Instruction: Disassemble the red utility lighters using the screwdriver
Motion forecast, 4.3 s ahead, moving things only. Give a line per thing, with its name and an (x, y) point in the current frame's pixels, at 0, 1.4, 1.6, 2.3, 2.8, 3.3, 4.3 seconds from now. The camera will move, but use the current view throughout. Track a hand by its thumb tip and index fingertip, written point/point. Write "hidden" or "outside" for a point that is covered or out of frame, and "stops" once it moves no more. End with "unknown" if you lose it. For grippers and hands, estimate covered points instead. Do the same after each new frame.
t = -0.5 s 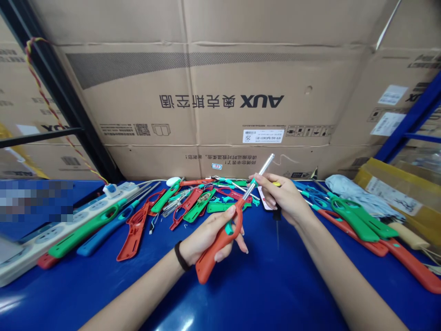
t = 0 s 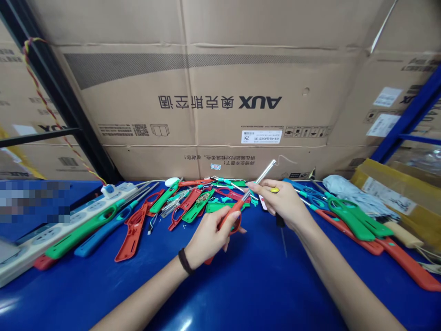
red utility lighter: (232, 217) (218, 234) (220, 223) (224, 220) (237, 210) (241, 209) (239, 245)
black and yellow screwdriver: (279, 217) (267, 240) (262, 236) (256, 230) (262, 225) (278, 226) (303, 238)
left hand: (240, 213)/(238, 226) (241, 210)/(242, 238) (240, 208)/(239, 228) (224, 194)/(244, 215) (237, 204)/(249, 220) (242, 221)/(241, 245) (217, 266)/(230, 241)
right hand: (249, 185)/(252, 196) (242, 199)/(233, 202) (239, 196)/(230, 201) (235, 189)/(230, 196) (244, 186)/(237, 192) (248, 188)/(249, 204) (280, 208)/(273, 234)

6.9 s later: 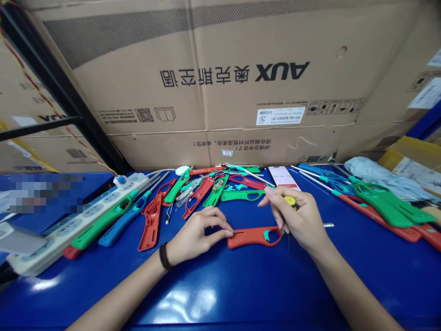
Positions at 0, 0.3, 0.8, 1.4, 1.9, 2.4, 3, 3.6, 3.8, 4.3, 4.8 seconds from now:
red utility lighter: (263, 236) (263, 236) (263, 236) (256, 237) (252, 237) (253, 238) (256, 238) (261, 237) stops
black and yellow screwdriver: (289, 208) (289, 208) (289, 209) (244, 218) (233, 216) (232, 216) (240, 212) (263, 202) (267, 207) (268, 211) (268, 211)
left hand: (232, 233)/(236, 235) (231, 235)/(235, 236) (231, 242)/(237, 240) (237, 257)/(239, 235) (237, 256)/(238, 236) (238, 257)/(238, 236) (239, 248)/(237, 234) (233, 231)/(235, 226) (231, 227)/(234, 221) (229, 236)/(241, 238) (230, 241)/(242, 243)
right hand: (266, 189)/(261, 208) (266, 190)/(260, 209) (265, 191)/(261, 209) (251, 165)/(256, 209) (231, 171)/(241, 208) (228, 174)/(238, 209) (248, 161)/(256, 202) (285, 139)/(292, 187) (282, 153)/(288, 197) (274, 162)/(284, 198) (274, 163)/(284, 198)

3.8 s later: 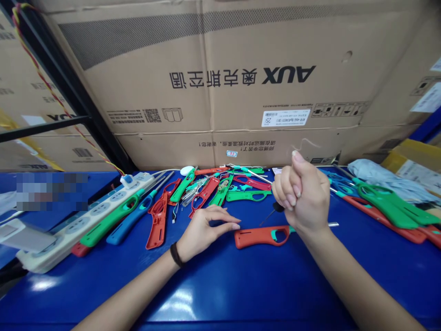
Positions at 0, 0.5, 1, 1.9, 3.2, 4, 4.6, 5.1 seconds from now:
red utility lighter: (269, 236) (271, 236) (271, 235) (271, 236) (263, 236) (261, 237) (255, 240) (249, 235)
black and yellow screwdriver: (280, 205) (280, 209) (280, 209) (281, 209) (245, 211) (239, 210) (243, 211) (238, 202)
left hand: (239, 226)/(241, 220) (237, 235)/(249, 237) (238, 240)/(250, 242) (244, 252)/(247, 241) (243, 249)/(242, 232) (242, 249)/(242, 233) (240, 246)/(242, 233) (236, 239)/(241, 231)
right hand: (295, 152)/(301, 195) (286, 161)/(295, 196) (286, 162)/(295, 197) (286, 161)/(296, 197) (237, 168)/(248, 201) (238, 198)/(234, 200) (239, 198)/(229, 195) (242, 196)/(225, 196)

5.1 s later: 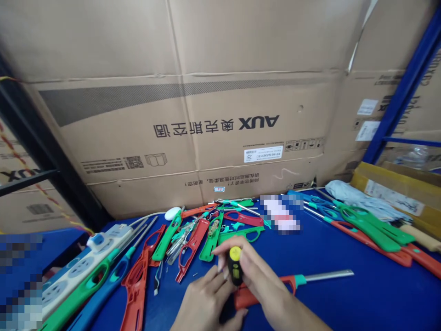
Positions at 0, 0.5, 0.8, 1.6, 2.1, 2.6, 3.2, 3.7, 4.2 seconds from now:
red utility lighter: (252, 296) (280, 286) (271, 286) (266, 289) (267, 292) (264, 294) (257, 295) (259, 294) (297, 290)
black and yellow screwdriver: (235, 267) (232, 269) (272, 236) (258, 244) (261, 246) (255, 253) (249, 259) (254, 265) (247, 264)
left hand: (237, 304)/(242, 290) (235, 294)/(235, 286) (246, 298)/(246, 280) (250, 306)/(247, 286) (252, 307)/(248, 286) (253, 310)/(247, 284) (251, 307)/(246, 280) (250, 308)/(247, 279) (248, 305)/(248, 276)
right hand: (238, 259)/(220, 259) (240, 247)/(219, 272) (277, 219)/(261, 228) (268, 227)/(256, 234) (269, 229)/(256, 234) (250, 250)/(248, 242) (245, 263)/(249, 249) (255, 256)/(240, 254) (246, 268)/(233, 263)

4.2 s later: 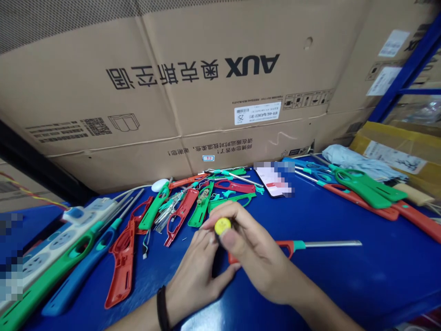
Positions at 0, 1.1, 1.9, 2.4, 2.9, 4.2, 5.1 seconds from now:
red utility lighter: (283, 248) (286, 252) (231, 271) (231, 271) (254, 283) outside hidden
black and yellow screwdriver: (224, 231) (227, 226) (236, 235) (221, 234) hidden (348, 205) (323, 214)
red lighter casing half: (182, 214) (182, 214) (182, 214) (182, 214) (182, 214) (182, 214) (185, 205)
left hand: (234, 263)/(234, 239) (235, 265)/(234, 241) (235, 264)/(233, 244) (236, 264)/(232, 251) (236, 265)/(234, 242) (60, 303)/outside (185, 212)/(175, 208)
right hand: (222, 235)/(208, 230) (210, 230)/(227, 220) (206, 238)/(232, 237) (231, 243)/(217, 235) (192, 239)/(233, 229) (356, 197)/(347, 192) (322, 210)/(314, 204)

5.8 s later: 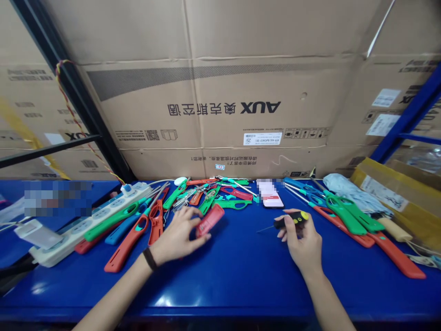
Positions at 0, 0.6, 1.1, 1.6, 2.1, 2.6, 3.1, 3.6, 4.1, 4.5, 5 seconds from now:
red lighter casing half: (208, 222) (211, 242) (211, 242) (211, 242) (211, 242) (211, 250) (212, 248) stops
dark red lighter casing half: (237, 193) (237, 193) (242, 192) (227, 214) (211, 231) (214, 230) (212, 223) (197, 214) (202, 216) stops
red lighter casing half: (196, 198) (196, 198) (196, 198) (196, 198) (196, 198) (196, 198) (196, 198) (196, 198) (207, 198) (203, 194) (209, 213)
left hand: (207, 232)/(201, 229) (203, 221)/(201, 217) (227, 190)/(231, 191) (218, 208)/(226, 206) (196, 239)/(208, 219) (205, 248)/(208, 233) (205, 249)/(214, 223) (196, 228)/(198, 214) (210, 202)/(205, 201) (197, 189)/(191, 193) (195, 209)/(189, 212)

